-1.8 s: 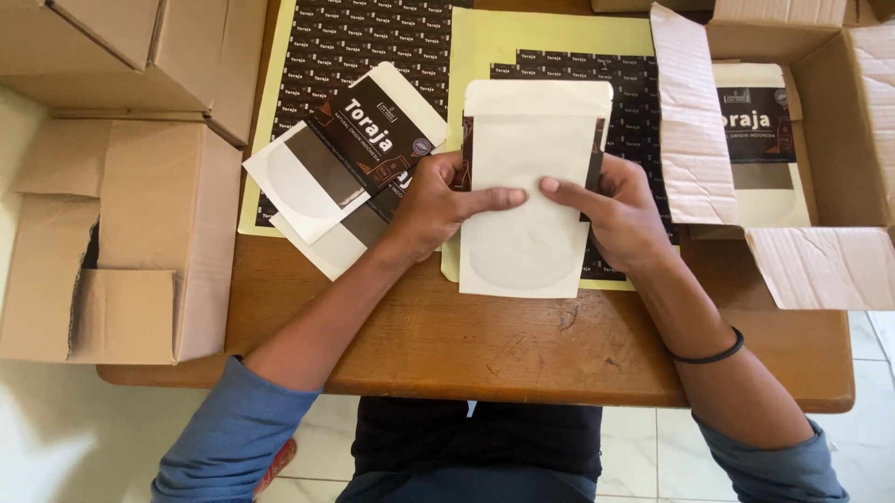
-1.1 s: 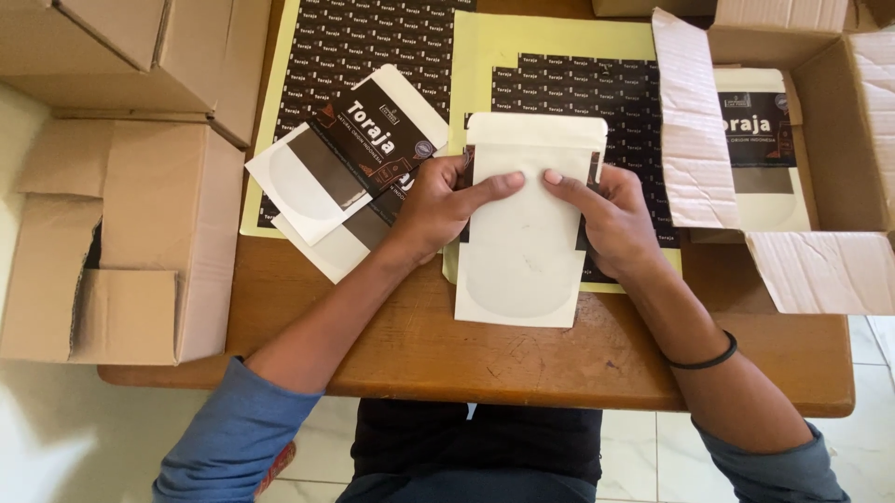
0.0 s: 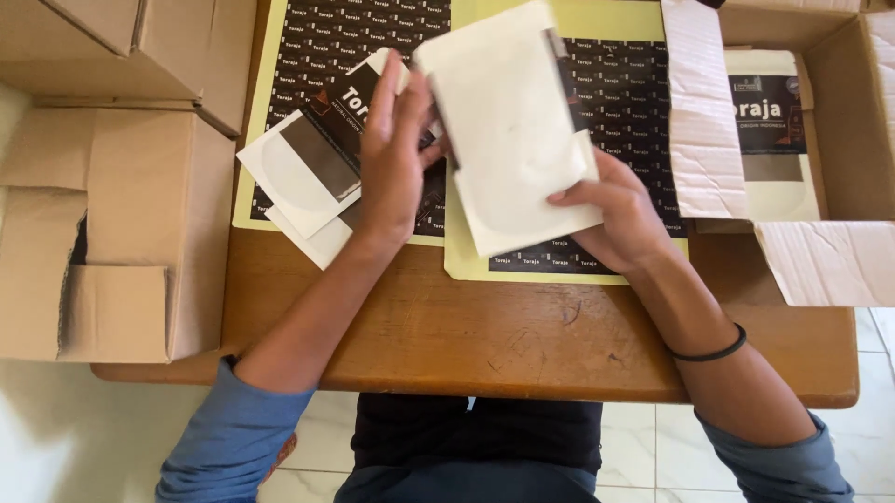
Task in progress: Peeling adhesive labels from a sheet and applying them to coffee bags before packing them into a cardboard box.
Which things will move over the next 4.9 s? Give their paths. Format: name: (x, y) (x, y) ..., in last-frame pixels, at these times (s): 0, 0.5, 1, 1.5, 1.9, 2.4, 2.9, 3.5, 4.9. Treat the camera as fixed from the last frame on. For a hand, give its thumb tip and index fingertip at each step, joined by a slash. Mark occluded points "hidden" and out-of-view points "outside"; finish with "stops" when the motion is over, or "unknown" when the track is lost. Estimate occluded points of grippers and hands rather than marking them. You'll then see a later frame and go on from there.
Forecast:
white coffee bag with black Toraja label: (509, 129) (523, 118) (512, 100) (515, 106) (531, 113) (510, 100) outside (566, 109) (566, 109)
small brown cardboard box: (800, 137) (800, 137) (800, 137) (800, 137) (800, 137) (800, 137) (800, 137) (790, 141) (543, 132)
left hand: (420, 82)/(392, 52) (519, 177)/(500, 87) (504, 154)/(487, 134) (434, 106)/(480, 137) (478, 118)/(460, 186) (458, 87)/(432, 163) (753, 165)/(729, 49) (723, 150)/(716, 85) (401, 138)/(352, 33)
right hand: (555, 205)/(536, 157) (580, 151)/(556, 176) (543, 177)/(544, 140) (581, 146)/(563, 152) (575, 148)/(573, 133) (560, 190)/(553, 184) outside (809, 199)/(796, 213) (525, 250)/(539, 238)

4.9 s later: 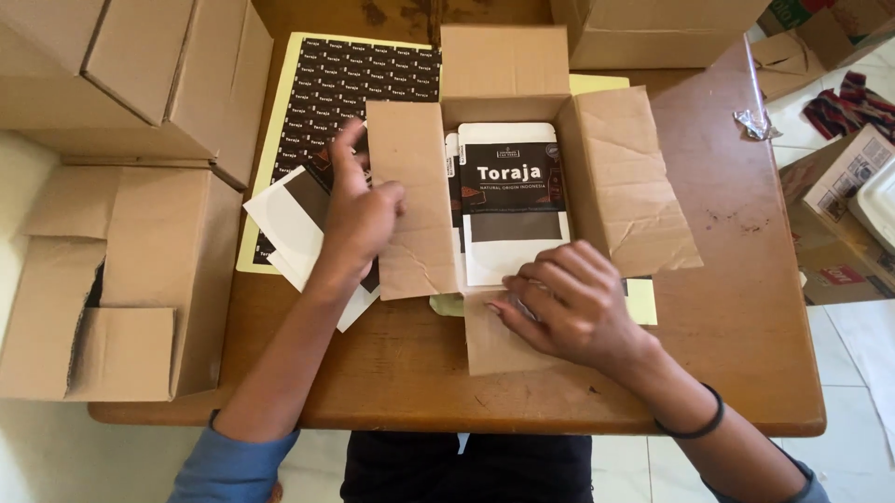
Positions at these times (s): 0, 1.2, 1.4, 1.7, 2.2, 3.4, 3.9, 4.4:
small brown cardboard box: (515, 198) (529, 212) (532, 215) (533, 212) (557, 229) (542, 233) stops
left hand: (395, 203)/(356, 123) (477, 158)/(455, 86) (536, 230)/(533, 191) (555, 232)/(556, 225) (590, 315)/(580, 264) (522, 143)/(482, 72) (532, 143)/(491, 73) (532, 140)/(488, 80)
right hand: (497, 296)/(509, 286) (592, 258)/(640, 179) (633, 232)/(696, 164) (645, 258)/(629, 197) (656, 236)/(680, 218) (531, 211)/(538, 170) (557, 173)/(547, 143) (600, 162)/(587, 127)

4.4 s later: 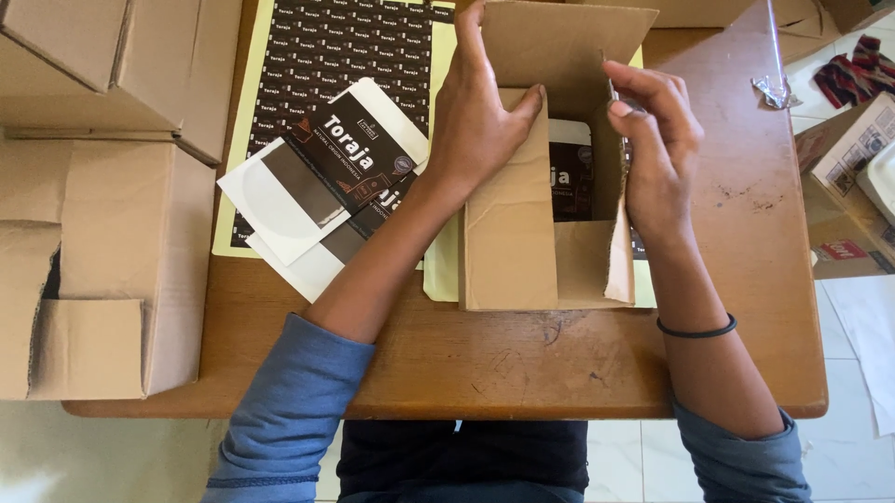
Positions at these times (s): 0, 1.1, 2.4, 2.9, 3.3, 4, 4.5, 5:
small brown cardboard box: (545, 196) (554, 194) (563, 204) (561, 204) (563, 199) (567, 192) (556, 192) (549, 205)
left hand: (538, 88)/(489, 11) (588, 66)/(550, 57) (537, 68)/(531, 10) (559, 94)/(544, 3) (636, 235)/(582, 231) (643, 309)/(661, 297) (616, 236)/(606, 181) (523, 149)/(523, 107)
right hand: (621, 114)/(607, 70) (677, 104)/(661, 65) (568, 139)/(558, 122) (564, 174)/(559, 121) (667, 134)/(666, 56) (556, 171)/(558, 121) (655, 69)/(661, 35) (587, 131)/(599, 111)

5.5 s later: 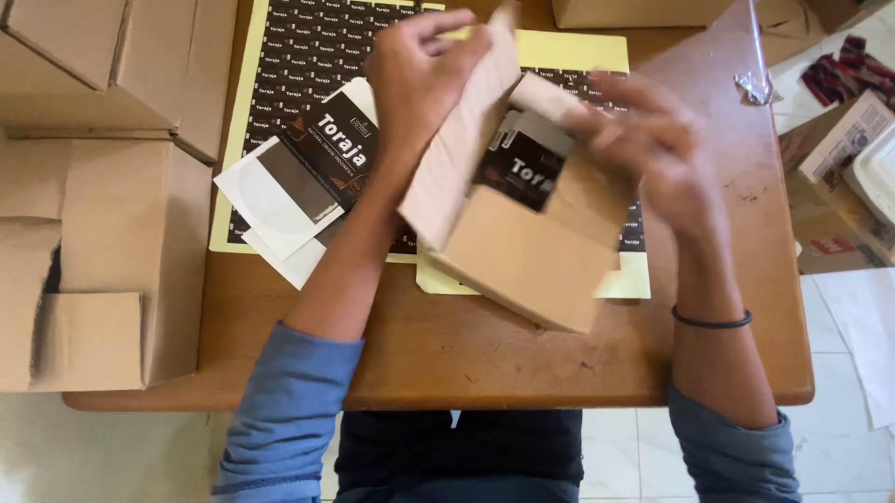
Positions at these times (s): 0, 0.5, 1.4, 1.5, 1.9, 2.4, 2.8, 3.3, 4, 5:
small brown cardboard box: (531, 203) (533, 216) (541, 204) (540, 204) (531, 185) (531, 180) (520, 196) (528, 180) (531, 163) (538, 157)
left hand: (488, 34)/(472, 16) (573, 145)/(568, 79) (561, 116)/(554, 95) (561, 123)/(560, 91) (530, 144)/(521, 139) (514, 152)/(545, 99) (505, 152)/(541, 82) (509, 69)/(455, 30) (485, 56)/(485, 24) (494, 127)/(499, 82)
right hand: (599, 138)/(585, 140) (573, 168)/(569, 114) (654, 48)/(671, 134) (655, 46)/(667, 130) (582, 138)/(579, 87) (544, 164)/(660, 35) (525, 200)/(616, 43) (525, 154)/(560, 17) (578, 65)/(582, 48) (637, 30)/(617, 22)

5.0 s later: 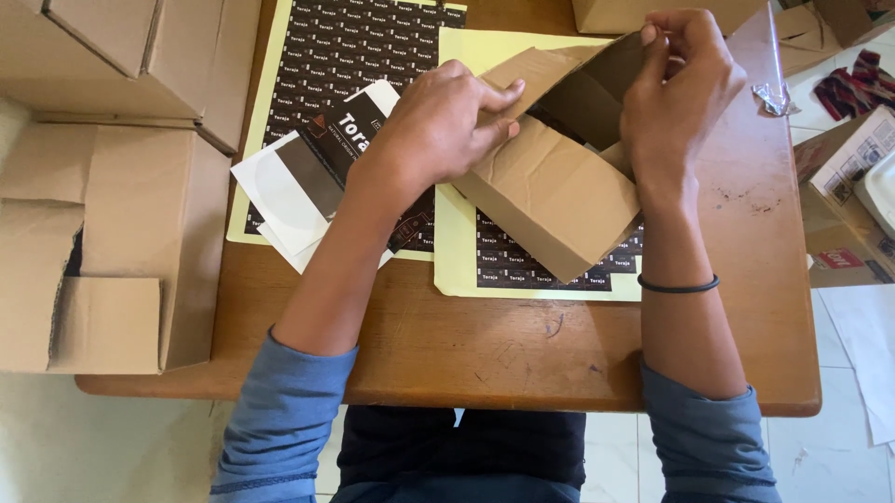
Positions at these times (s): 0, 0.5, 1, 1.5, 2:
left hand: (518, 129)/(524, 84) (476, 12)/(458, 75) (509, 128)/(518, 106) (496, 142)/(511, 108) (503, 194)/(518, 103)
right hand: (665, 38)/(645, 30) (666, 39)/(649, 34) (671, 33)/(653, 31) (672, 18)/(657, 19) (635, 6)/(647, 71)

